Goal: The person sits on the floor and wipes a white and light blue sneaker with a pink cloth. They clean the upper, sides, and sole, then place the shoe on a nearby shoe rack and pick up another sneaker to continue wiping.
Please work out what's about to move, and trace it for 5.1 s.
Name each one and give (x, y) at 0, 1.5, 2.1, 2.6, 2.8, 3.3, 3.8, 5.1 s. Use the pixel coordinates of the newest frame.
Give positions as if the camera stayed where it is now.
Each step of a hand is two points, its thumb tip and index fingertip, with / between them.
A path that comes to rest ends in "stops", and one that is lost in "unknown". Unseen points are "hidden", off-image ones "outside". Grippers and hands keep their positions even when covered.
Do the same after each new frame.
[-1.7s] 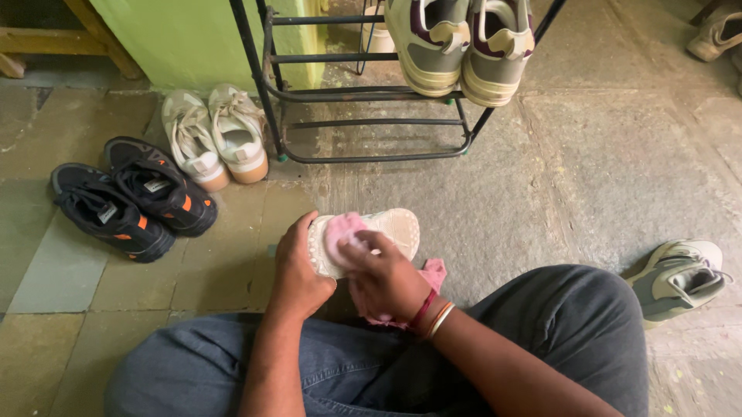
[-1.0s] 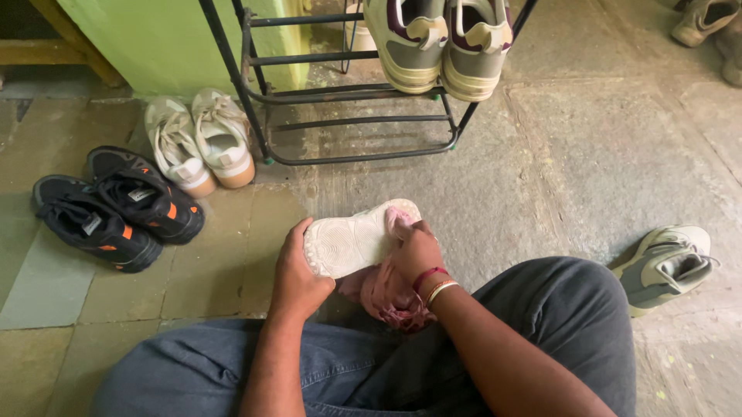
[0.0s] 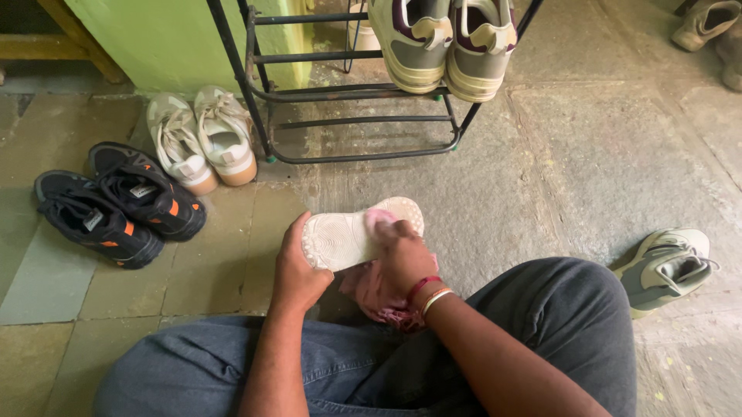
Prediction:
pink cloth: (380, 290) (375, 289) (394, 286) (406, 286) (399, 292) (392, 290) (396, 292) (390, 285)
left hand: (323, 265)/(309, 211) (327, 265)/(308, 212) (342, 249)/(296, 214) (318, 230)/(300, 236) (338, 249)/(304, 232) (343, 256)/(289, 229) (339, 253)/(282, 230) (313, 242)/(306, 264)
right hand: (385, 248)/(373, 224) (366, 260)/(353, 230) (419, 226)/(423, 233) (411, 217)/(411, 218) (398, 235)/(392, 214) (361, 281)/(339, 222) (404, 235)/(399, 204) (407, 256)/(408, 240)

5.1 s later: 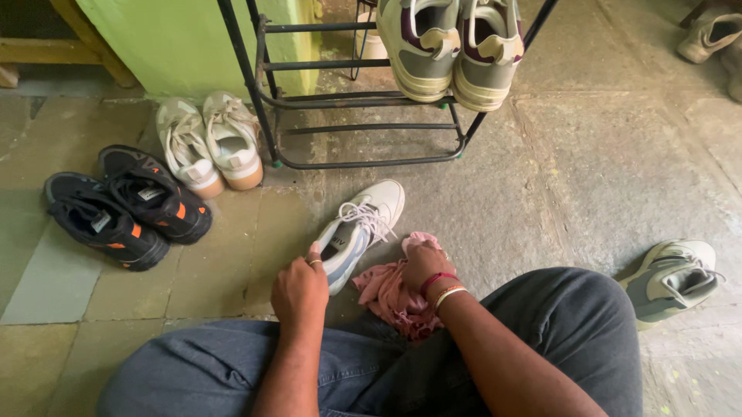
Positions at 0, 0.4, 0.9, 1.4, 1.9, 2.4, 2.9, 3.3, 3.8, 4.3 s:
white and light blue sneaker: (357, 232) (355, 231) (320, 168) (300, 115) (295, 111) (275, 120) stops
white and light blue sneaker: (671, 281) (671, 281) (671, 281) (671, 281) (671, 281) (671, 281) (671, 281) (671, 281) (694, 256) (693, 270)
pink cloth: (392, 292) (392, 292) (389, 292) (408, 265) (404, 270) (414, 273) stops
left hand: (316, 248)/(309, 270) (331, 265)/(320, 256) (306, 204)/(299, 208) (302, 140)/(295, 145) (303, 178)/(273, 124) (332, 252)/(302, 208) (402, 275)/(406, 244) (544, 228)/(534, 203) (687, 322)/(721, 284) (645, 316)/(683, 290)
right hand: (409, 263)/(410, 247) (402, 260)/(405, 246) (394, 264)/(398, 244) (382, 280)/(382, 258) (383, 282)/(383, 253) (454, 211)/(465, 188) (593, 216)/(603, 202) (665, 275)/(715, 240) (643, 288)/(650, 278) (651, 301)/(659, 294)

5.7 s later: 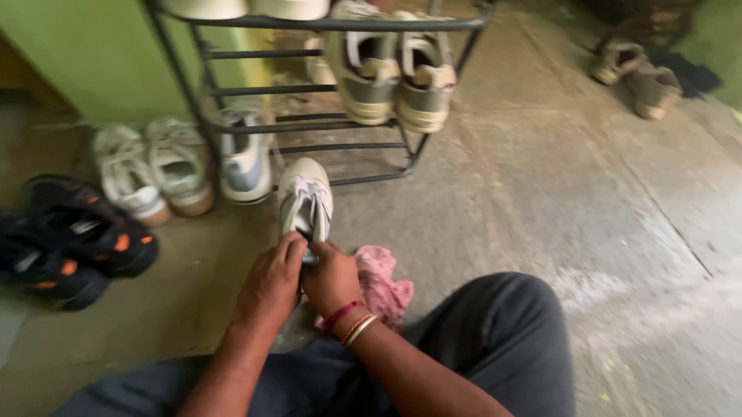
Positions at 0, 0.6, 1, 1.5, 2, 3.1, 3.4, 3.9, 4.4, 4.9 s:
white and light blue sneaker: (304, 206) (297, 223) (297, 226) (302, 256) (297, 268) (285, 268) (290, 265) (300, 259) (298, 263) (300, 271)
pink cloth: (378, 287) (356, 310) (352, 306) (379, 305) (392, 276) (375, 302) (377, 303) (389, 274) (395, 276) (366, 270)
left hand: (290, 269)/(302, 243) (296, 279)/(295, 272) (296, 281)/(284, 269) (274, 267)/(267, 262) (248, 259)/(251, 256) (242, 250)/(253, 253) (263, 260)/(257, 262) (275, 265)/(271, 256) (271, 272)/(262, 258) (287, 280)/(275, 262)
right hand: (308, 268)/(306, 248) (359, 289)/(362, 267) (355, 309)/(357, 275) (395, 275)/(400, 269) (422, 241)/(427, 241) (381, 283)/(381, 280) (383, 281)/(385, 275) (411, 229)/(401, 231) (437, 231)/(424, 230) (395, 236)/(372, 230)

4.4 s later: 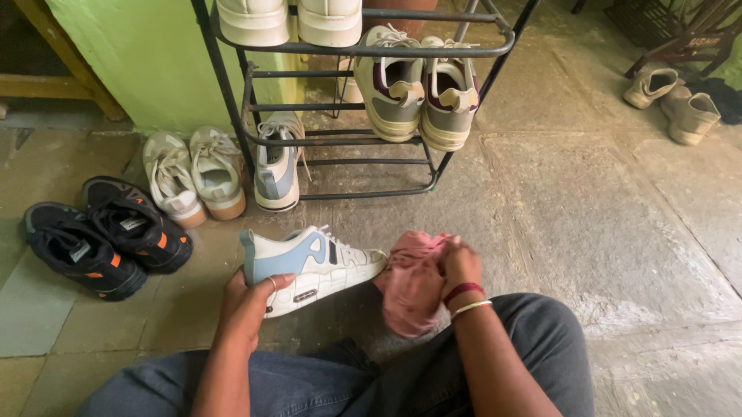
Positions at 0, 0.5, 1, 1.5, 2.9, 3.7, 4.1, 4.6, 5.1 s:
white and light blue sneaker: (313, 269) (316, 276) (311, 275) (317, 273) (321, 272) (325, 278) (322, 282) (327, 279) (317, 276)
pink cloth: (413, 281) (382, 275) (383, 281) (378, 308) (393, 295) (403, 297) (372, 322) (401, 296) (370, 322)
left hand: (287, 277)/(279, 262) (302, 285)/(291, 267) (301, 281)/(294, 266) (288, 279)/(287, 278) (303, 281)/(292, 268) (319, 290)/(296, 277) (319, 294)/(298, 270) (318, 291)/(296, 273) (298, 279)/(294, 270)
right hand: (457, 236)/(443, 234) (413, 242)/(389, 235) (343, 282)/(348, 258) (378, 274)/(380, 269) (334, 311)/(314, 283) (330, 295)/(327, 277) (360, 273)/(357, 265) (335, 301)/(314, 279) (373, 268)/(368, 262)

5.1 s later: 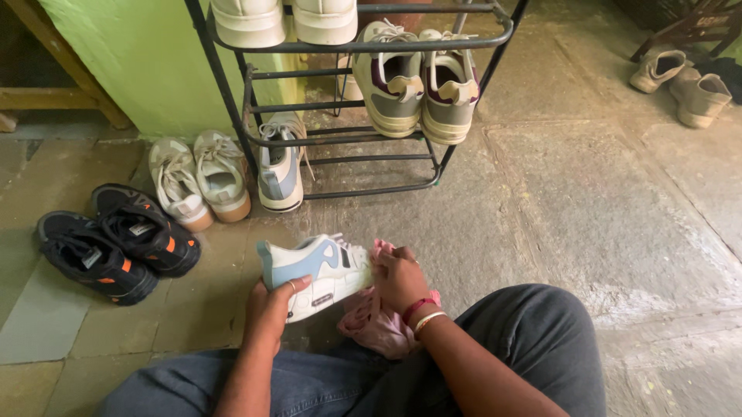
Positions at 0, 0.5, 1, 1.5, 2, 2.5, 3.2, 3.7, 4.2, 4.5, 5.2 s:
white and light blue sneaker: (322, 275) (322, 270) (323, 273) (319, 272) (321, 271) (330, 263) (337, 267) (327, 282) stops
pink cloth: (378, 319) (404, 295) (377, 312) (376, 315) (376, 316) (394, 296) (399, 295) (373, 322) (378, 324) (377, 322) (402, 300)
left hand: (304, 279)/(300, 269) (304, 274)/(301, 273) (303, 277)/(300, 276) (302, 274)/(299, 275) (305, 275)/(298, 274) (305, 269)/(296, 272) (297, 263)/(290, 271) (310, 275)/(299, 272) (302, 263)/(292, 273) (279, 262)/(286, 268) (299, 266)/(295, 272)
right hand: (379, 265)/(374, 259) (350, 291)/(336, 269) (389, 263)/(384, 257) (370, 268)/(365, 261) (383, 260)/(378, 256) (325, 318)/(307, 298) (334, 317)/(304, 294) (371, 276)/(361, 267) (390, 264)/(388, 263) (377, 265)/(385, 275) (340, 271)/(334, 260)

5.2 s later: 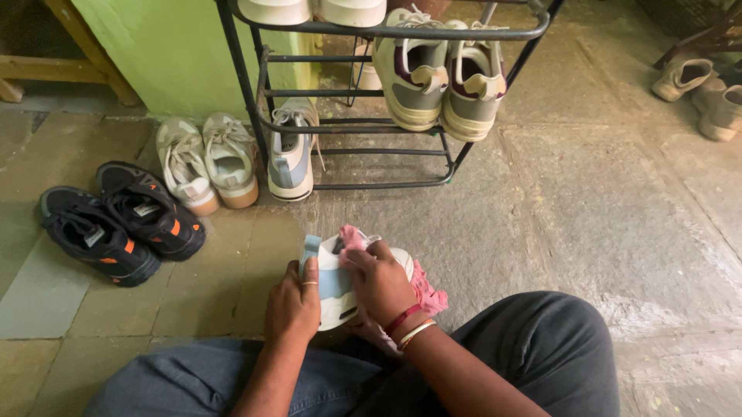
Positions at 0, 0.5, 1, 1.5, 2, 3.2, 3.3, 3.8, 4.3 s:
pink cloth: (415, 301) (417, 300) (387, 324) (416, 298) (383, 325) (398, 307) (403, 305) (415, 301) (401, 305)
left hand: (312, 261)/(307, 267) (302, 258)/(305, 266) (293, 257)/(298, 268) (299, 255)/(304, 267) (286, 254)/(294, 272) (294, 257)/(298, 270) (293, 257)/(298, 272) (318, 260)/(311, 268) (315, 260)/(310, 276)
right hand: (353, 268)/(347, 257) (339, 304)/(328, 285) (386, 267)/(380, 259) (348, 306)/(326, 285) (400, 268)/(391, 262) (370, 279)/(361, 270) (363, 288)/(355, 275) (350, 276)/(343, 263) (361, 291)/(354, 279)

